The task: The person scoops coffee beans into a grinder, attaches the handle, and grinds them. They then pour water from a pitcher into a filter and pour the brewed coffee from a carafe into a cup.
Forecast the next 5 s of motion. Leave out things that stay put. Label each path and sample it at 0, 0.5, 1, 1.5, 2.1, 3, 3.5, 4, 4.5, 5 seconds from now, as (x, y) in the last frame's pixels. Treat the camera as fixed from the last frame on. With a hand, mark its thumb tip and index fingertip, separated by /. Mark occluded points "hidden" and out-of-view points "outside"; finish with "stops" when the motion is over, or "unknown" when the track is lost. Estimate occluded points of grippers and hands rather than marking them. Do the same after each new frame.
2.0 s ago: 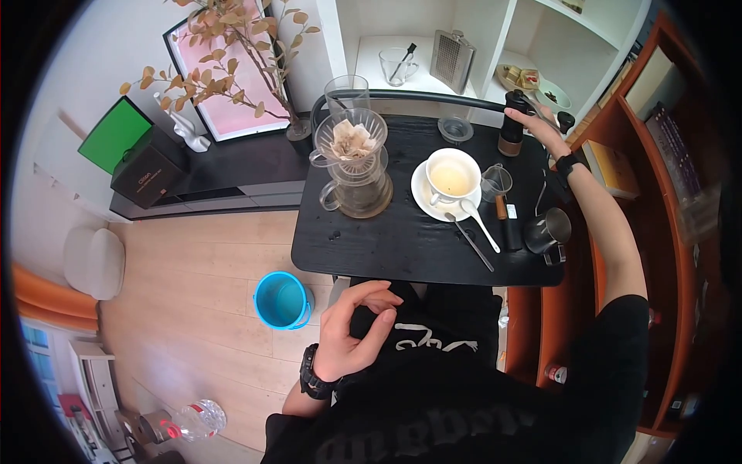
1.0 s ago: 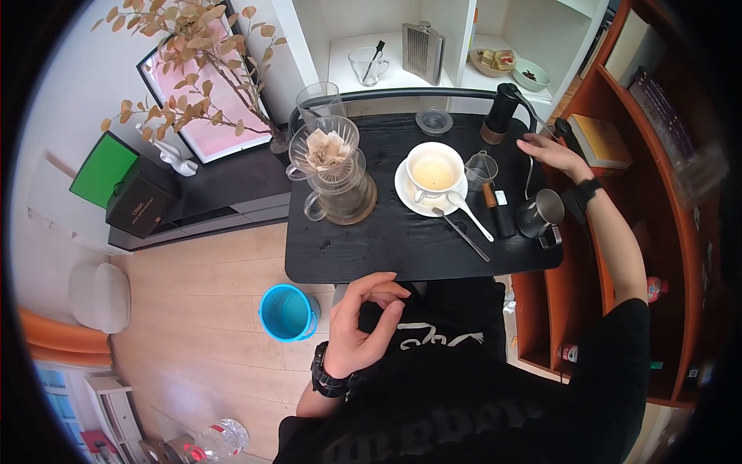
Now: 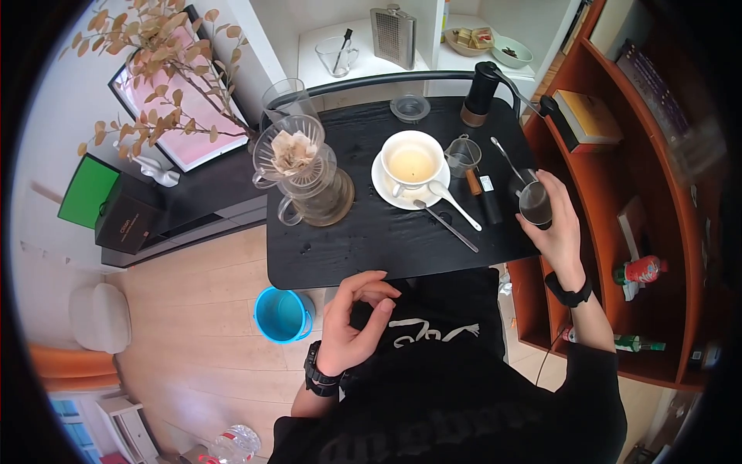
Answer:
steel gooseneck kettle: (531, 198) (504, 213) (409, 265) (381, 262) (378, 244) (344, 164) (320, 138) (324, 132) (325, 126) (327, 126)
left hand: (386, 302)/(381, 274) (386, 302)/(381, 273) (429, 300)/(367, 224) (428, 297)/(390, 235) (419, 278)/(353, 220) (325, 155)/(283, 114) stops
right hand: (526, 216)/(542, 173) (515, 232)/(514, 170) (433, 281)/(419, 191) (429, 341)/(420, 207) (471, 269)/(456, 273) (396, 93)/(429, 131) (319, 67)/(375, 89) (311, 63)/(370, 77) (313, 61)/(371, 75) (319, 61)/(369, 76)

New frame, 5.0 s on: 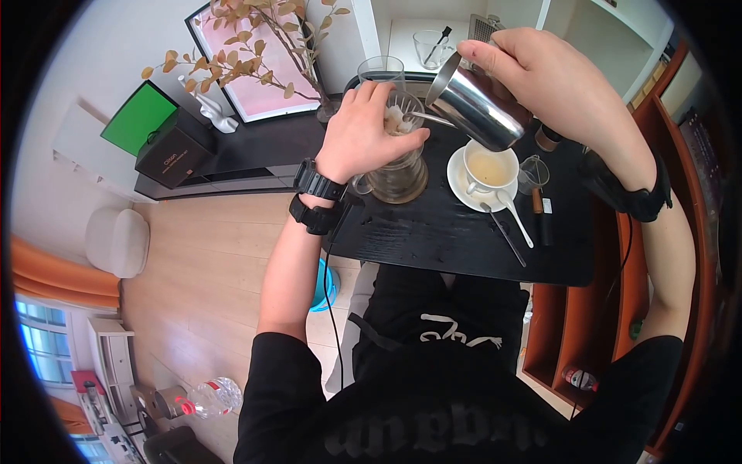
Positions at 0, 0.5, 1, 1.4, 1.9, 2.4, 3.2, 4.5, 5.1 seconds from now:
steel gooseneck kettle: (475, 104) (475, 105) (481, 106) (480, 106) (481, 105) (482, 107) (483, 103) (503, 144) (507, 167)
right hand: (465, 49)/(493, 77) (469, 49)/(497, 80) (476, 51)/(507, 84) (476, 51)/(507, 84) (477, 52)/(506, 83) (476, 55)/(508, 87) (483, 62)/(517, 90) (534, 119)/(536, 147) (540, 165)/(546, 190)

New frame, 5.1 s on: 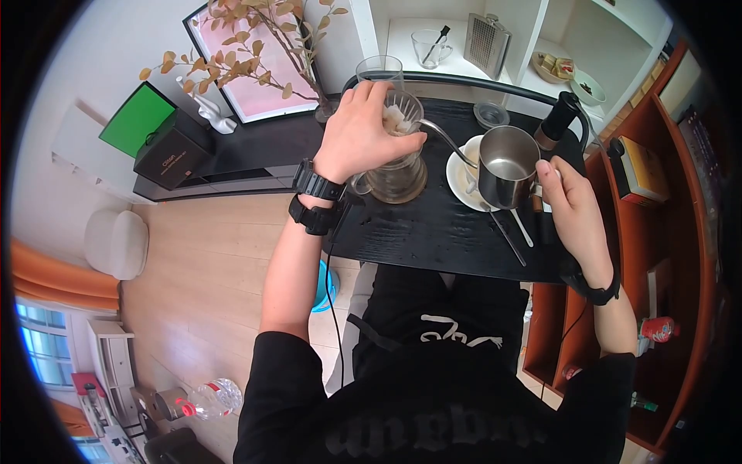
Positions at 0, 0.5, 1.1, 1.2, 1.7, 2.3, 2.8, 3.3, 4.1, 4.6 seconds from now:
steel gooseneck kettle: (508, 167) (599, 211) (577, 218) stops
clear dripper with paper filter: (397, 118) (397, 118) (397, 118) (397, 118) (397, 118) (384, 127) (386, 120) (376, 111) (378, 125) (499, 225)
left hand: (416, 136)/(390, 88) (416, 136)/(392, 87) (417, 136)/(398, 88) (418, 135)/(401, 87) (405, 112)/(374, 74) (355, 127)/(347, 135) (354, 120)/(342, 155) (335, 116)/(323, 155) (344, 125)/(328, 160) (474, 243)/(454, 263)
right hand: (540, 165)/(546, 190) (628, 230)/(613, 254) (595, 235)/(581, 250) (592, 236)/(581, 248) (598, 247)/(596, 244) (607, 255)/(604, 248) (592, 263)/(591, 261) (587, 267)/(586, 264) (577, 268)/(577, 265) (523, 287)/(559, 208)

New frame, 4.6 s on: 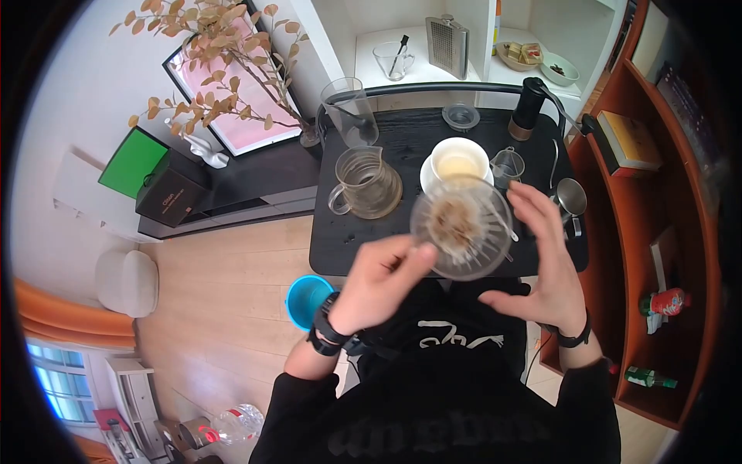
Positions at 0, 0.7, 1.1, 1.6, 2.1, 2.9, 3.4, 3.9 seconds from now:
clear dripper with paper filter: (460, 226) (447, 87) (453, 100) (461, 100) stops
glass coffee carafe: (368, 183) (368, 183) (368, 183) (368, 183) (367, 183) (362, 194) (372, 217) (348, 212)
left hand: (431, 248)/(418, 270) (355, 282)/(343, 254) (327, 290)/(319, 268) (342, 257)/(339, 249) (338, 192)/(342, 196) (328, 202)/(325, 232) (322, 224)/(314, 260) (301, 227)/(297, 262)
right hand: (492, 285)/(512, 201) (453, 101)/(452, 44) (455, 115)/(457, 69) (478, 105)/(485, 60) (539, 276)/(530, 243) (533, 287)/(523, 268) (529, 289)/(519, 274) (526, 287)/(516, 272)

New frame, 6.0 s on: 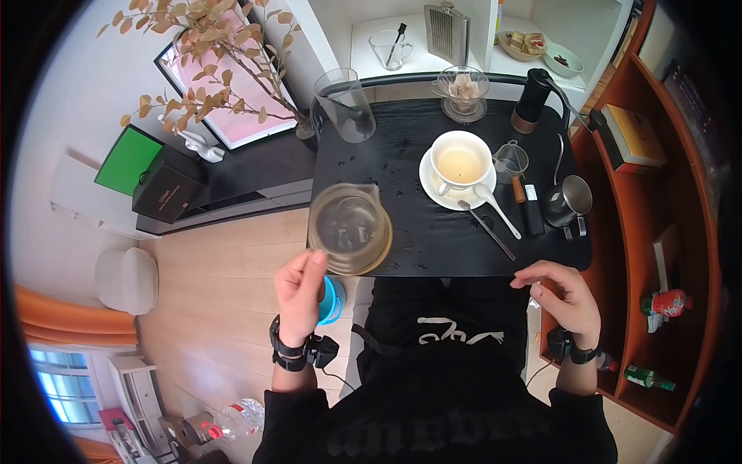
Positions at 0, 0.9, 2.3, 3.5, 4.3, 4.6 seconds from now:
glass coffee carafe: (350, 229) (348, 232) (347, 240) (338, 242) (360, 241) (351, 237)
left hand: (320, 255)/(320, 283) (318, 265)/(320, 292) (303, 266)/(308, 296) (276, 266)/(277, 300) (316, 266)/(314, 300) (312, 265)/(310, 298)
right hand: (532, 292)/(521, 277) (530, 293)/(519, 281) (529, 280)/(520, 255) (526, 272)/(522, 238) (523, 281)/(516, 250) (522, 281)/(514, 248)

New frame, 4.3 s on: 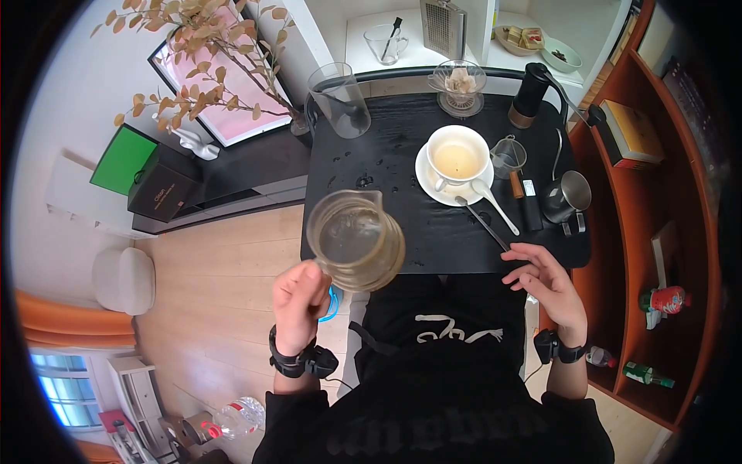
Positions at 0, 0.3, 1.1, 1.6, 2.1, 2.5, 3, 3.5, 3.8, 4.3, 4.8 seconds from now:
glass coffee carafe: (355, 239) (345, 235) (364, 251) (368, 257) (354, 249) (385, 255) (400, 267) (385, 253) (386, 254) (378, 251) (361, 246)
small glass cup with wooden handle: (507, 157) (507, 157) (507, 157) (509, 148) (534, 174) (484, 226) (461, 234) (474, 229) (479, 224) (524, 181) (505, 152)
left hand: (310, 265)/(309, 300) (305, 264)/(304, 297) (323, 282)/(318, 310) (326, 285)/(323, 308) (304, 272)/(305, 305) (361, 287)/(339, 312) (375, 288)/(352, 315) (348, 280)/(346, 309) (350, 274)/(344, 306) (333, 265)/(334, 298) (324, 263)/(327, 295)
right hand: (522, 279)/(514, 246) (521, 278)/(513, 245) (525, 192)/(519, 187) (510, 169)/(499, 180) (532, 216)/(525, 208) (500, 268)/(487, 253) (479, 275)/(468, 259) (497, 265)/(478, 255) (509, 254)/(487, 248) (538, 210)/(521, 205) (513, 175)/(505, 176)

